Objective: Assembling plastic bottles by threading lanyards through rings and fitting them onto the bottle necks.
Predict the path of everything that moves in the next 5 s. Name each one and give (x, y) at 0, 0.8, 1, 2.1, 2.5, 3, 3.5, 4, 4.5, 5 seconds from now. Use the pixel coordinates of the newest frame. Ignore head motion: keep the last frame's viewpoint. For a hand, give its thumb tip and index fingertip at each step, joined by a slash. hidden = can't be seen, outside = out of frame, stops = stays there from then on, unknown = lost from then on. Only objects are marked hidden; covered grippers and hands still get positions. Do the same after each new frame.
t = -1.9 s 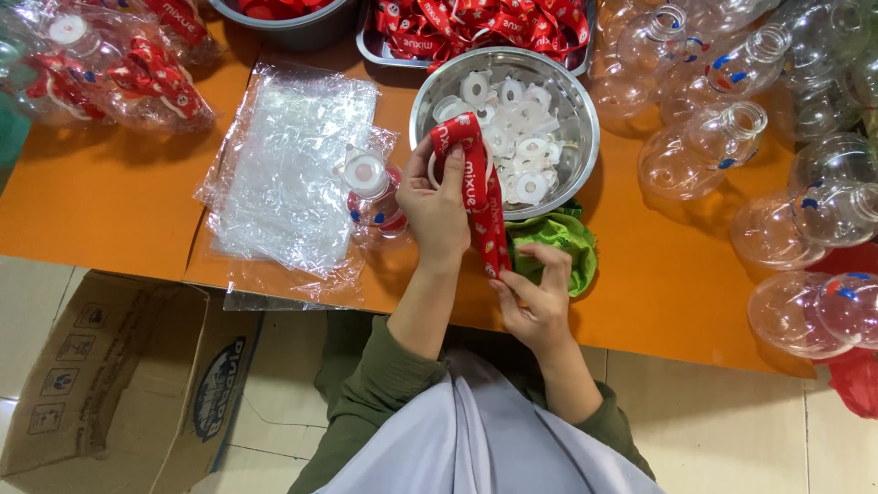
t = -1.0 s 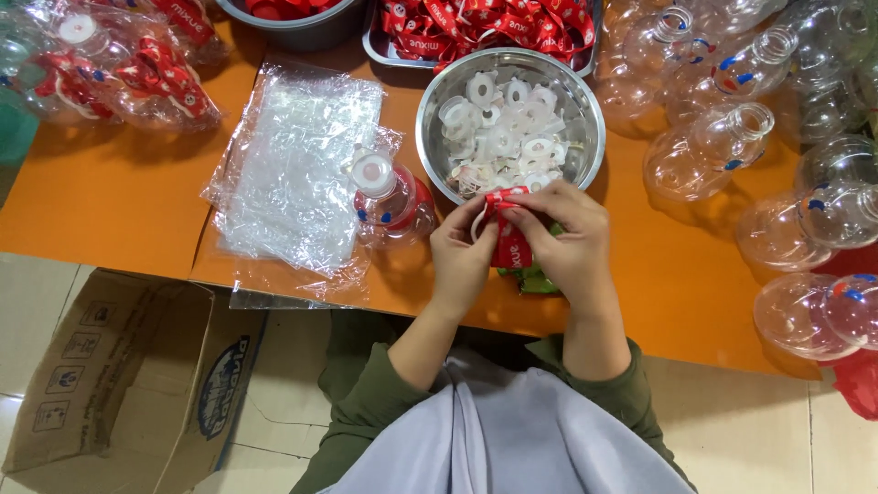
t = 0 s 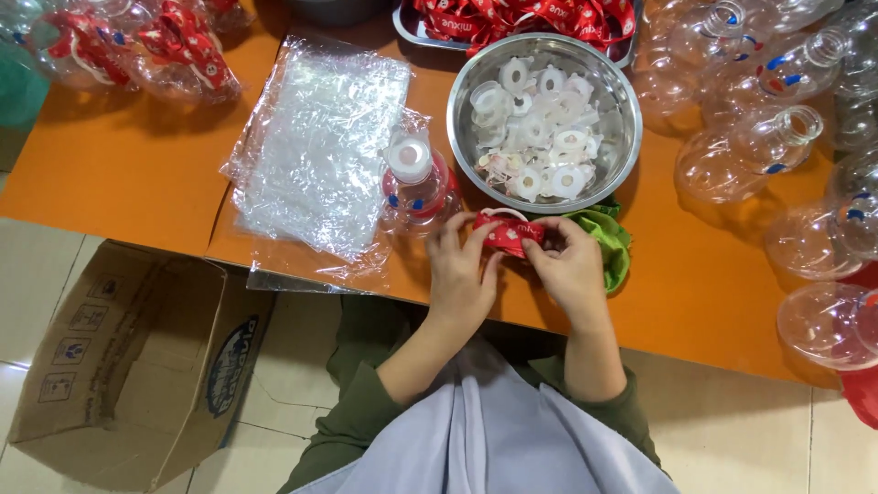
red printed lanyard: (508, 235) (488, 220) (496, 213) stops
clear plastic bag: (327, 148) (327, 148) (327, 148) (327, 148) (323, 146) (293, 146) (418, 235) (492, 241) (499, 280) (497, 274)
left hand: (497, 250)/(495, 223) (497, 259)/(492, 229) (487, 256)/(490, 241) (313, 198)/(321, 190) (269, 198)/(274, 179) (209, 229)/(219, 182) (314, 189)/(315, 178) (379, 208)/(381, 206) (401, 223)/(404, 223) (402, 217)/(377, 197)
right hand: (525, 244)/(530, 222) (518, 246)/(514, 225) (510, 238)/(500, 227) (356, 253)/(340, 193) (351, 213)/(343, 211) (332, 231)/(319, 227) (528, 228)/(536, 212) (575, 246)/(592, 209) (618, 215)/(619, 205) (613, 209)/(615, 209)

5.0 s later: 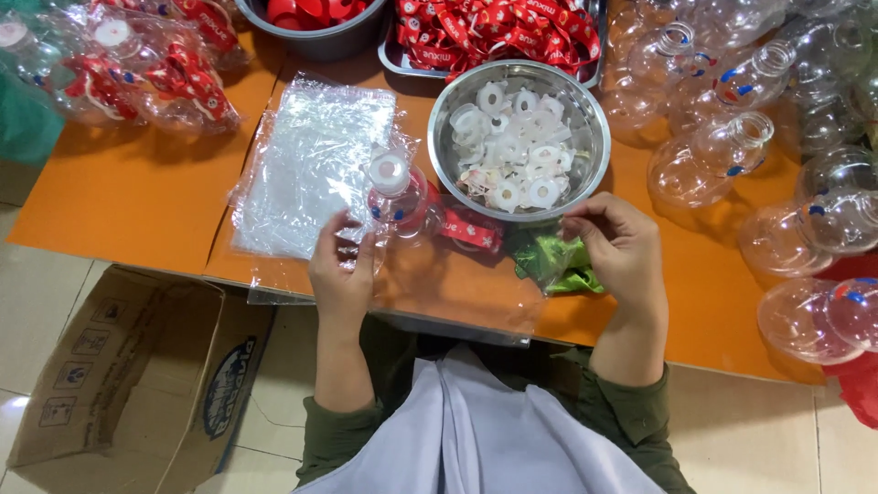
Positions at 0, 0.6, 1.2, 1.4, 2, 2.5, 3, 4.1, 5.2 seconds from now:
clear plastic bag: (460, 281) (476, 282) (508, 316) (519, 301) (504, 299) (519, 294) (540, 299) (569, 207) (457, 289)
left hand: (370, 231)/(348, 213) (525, 244)/(520, 242) (518, 242)/(520, 239) (516, 232)/(513, 227) (524, 241)/(531, 235) (527, 253)/(545, 248) (534, 263)/(535, 242) (497, 245)/(502, 219) (557, 299)/(546, 231)
right hand: (564, 217)/(566, 217) (534, 228)/(538, 230) (564, 228)/(555, 218) (566, 244)/(567, 235) (543, 253)/(551, 241) (541, 248)/(557, 235) (579, 250)/(586, 252) (613, 327)/(646, 302) (560, 241)/(575, 233)

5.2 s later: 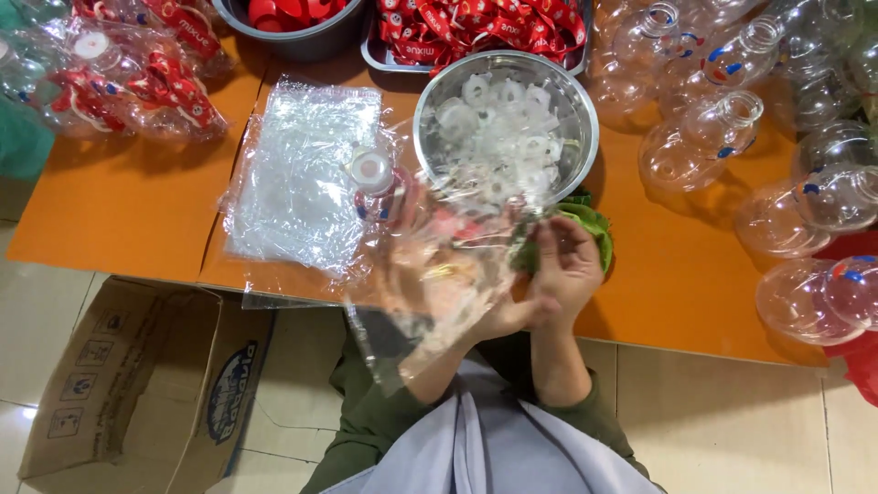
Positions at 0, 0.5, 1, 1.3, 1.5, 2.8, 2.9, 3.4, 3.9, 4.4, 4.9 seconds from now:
clear plastic bag: (446, 281) (434, 251) (437, 264) (432, 265) (428, 265) (434, 243) (434, 243) (433, 247) (435, 247) (452, 244) (472, 236)
left hand: (546, 286)/(532, 219) (470, 256)/(486, 208) (479, 256)/(482, 212) (485, 267)/(494, 223) (482, 267)/(495, 223) (469, 276)/(490, 233) (467, 274)/(489, 231) (471, 285)/(497, 243) (479, 291)/(506, 253) (473, 282)/(497, 235) (483, 371)/(517, 337)
right hand: (547, 228)/(561, 220) (541, 223)/(543, 227) (584, 240)/(569, 207) (519, 222)/(524, 218) (517, 221)/(521, 224) (553, 200)/(547, 196) (556, 199)/(546, 192) (556, 190)/(552, 193) (544, 189)/(546, 190) (600, 182)/(590, 187) (603, 191)/(598, 189)

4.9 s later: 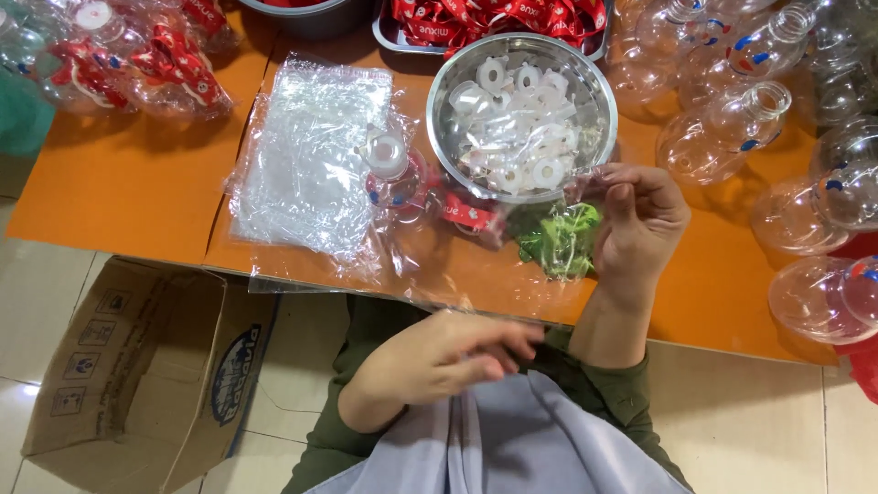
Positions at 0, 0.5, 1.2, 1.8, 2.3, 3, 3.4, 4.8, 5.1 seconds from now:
clear plastic bag: (487, 226) (446, 243) (410, 265) (190, 181) (257, 160) (350, 182) (362, 185) (362, 177) (366, 184)
clear snowman bottle with red cape and white crown cap: (398, 184) (398, 184) (398, 184) (399, 185) (409, 191) (584, 198) (540, 223) (547, 223) (556, 218)
left hand: (501, 366)/(533, 331) (499, 315)/(476, 280) (374, 267)/(374, 270) (177, 284)/(178, 276) (310, 198)/(305, 183) (408, 207)/(410, 193) (441, 223)/(441, 186) (418, 218)/(426, 208) (432, 222)/(425, 220)
right hand: (626, 184)/(619, 182) (567, 223)/(559, 223) (522, 217)/(508, 201) (384, 222)/(395, 136) (390, 232)/(395, 152) (608, 214)/(629, 150) (617, 204)/(567, 175) (595, 214)/(571, 177) (613, 205)/(586, 172)

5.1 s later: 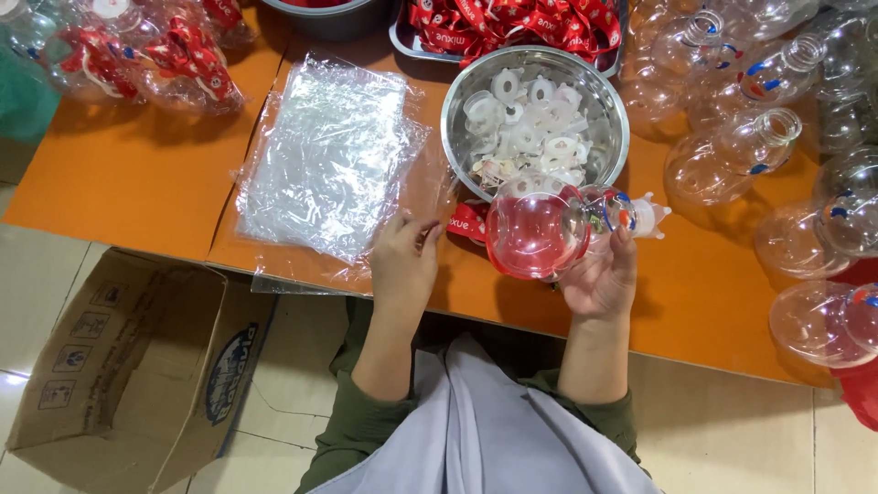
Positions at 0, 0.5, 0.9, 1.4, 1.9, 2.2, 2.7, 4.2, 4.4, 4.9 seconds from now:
clear plastic bag: (377, 185) (381, 183) (382, 187) (386, 188) (388, 192) (382, 190) (386, 192) (386, 196) (379, 191) (372, 166)
clear snowman bottle with red cape and white crown cap: (565, 229) (554, 230) (541, 229) (563, 230) (545, 233) (531, 229) (546, 228) (537, 234) (531, 236) (530, 239)
left hand: (441, 227)/(434, 224) (455, 226)/(457, 215) (457, 231)/(465, 210) (458, 232)/(464, 208) (470, 233)/(479, 217) (470, 234)/(477, 219) (456, 231)/(466, 213) (442, 236)/(444, 237) (438, 236)/(432, 211) (445, 212)/(447, 183)
right hand: (625, 220)/(598, 185) (617, 216)/(585, 186) (607, 213)/(571, 187) (610, 227)/(598, 198) (620, 224)/(578, 194) (599, 225)/(558, 197) (618, 221)/(582, 186) (559, 252)/(581, 198) (537, 258)/(585, 204) (515, 270)/(581, 207)

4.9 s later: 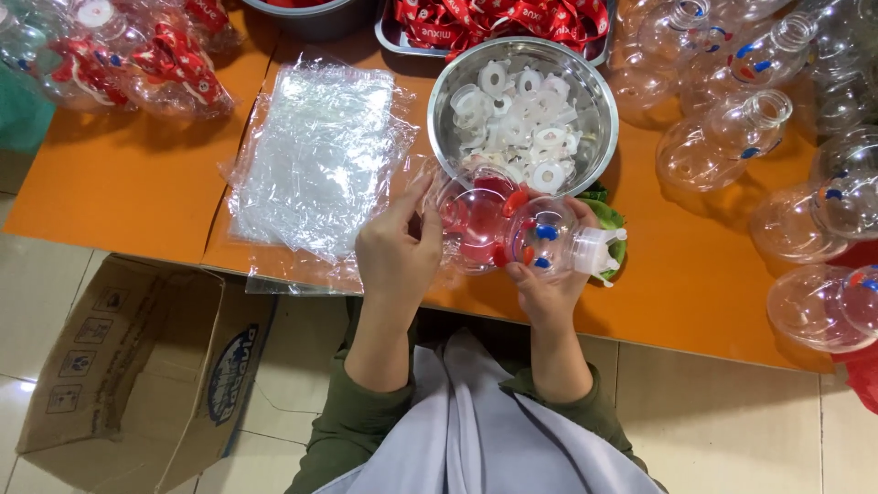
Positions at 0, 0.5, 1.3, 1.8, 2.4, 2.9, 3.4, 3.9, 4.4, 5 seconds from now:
clear plastic bag: (357, 165) (357, 145) (344, 128) (339, 126) (348, 129) (353, 124) (351, 130) (357, 167) (371, 171) (379, 187)
clear snowman bottle with red cape and white crown cap: (516, 232) (511, 240) (516, 240) (509, 245) (525, 243) (518, 247) (515, 245) (544, 238) (545, 251) (543, 242)
left hand: (432, 208)/(433, 179) (428, 177)/(430, 164) (479, 210)/(479, 196) (474, 213)/(476, 200) (483, 233)/(482, 214) (478, 235)/(480, 215) (478, 236)/(477, 216) (357, 195)/(371, 177) (439, 217)/(412, 166) (459, 204)/(450, 184)
right hand: (504, 264)/(570, 198) (483, 285)/(560, 214) (480, 289)/(561, 224) (473, 289)/(559, 234) (490, 293)/(573, 229) (522, 318)/(562, 233) (501, 305)/(559, 228) (571, 281)/(604, 195) (627, 246)/(584, 189) (621, 246)/(581, 196)

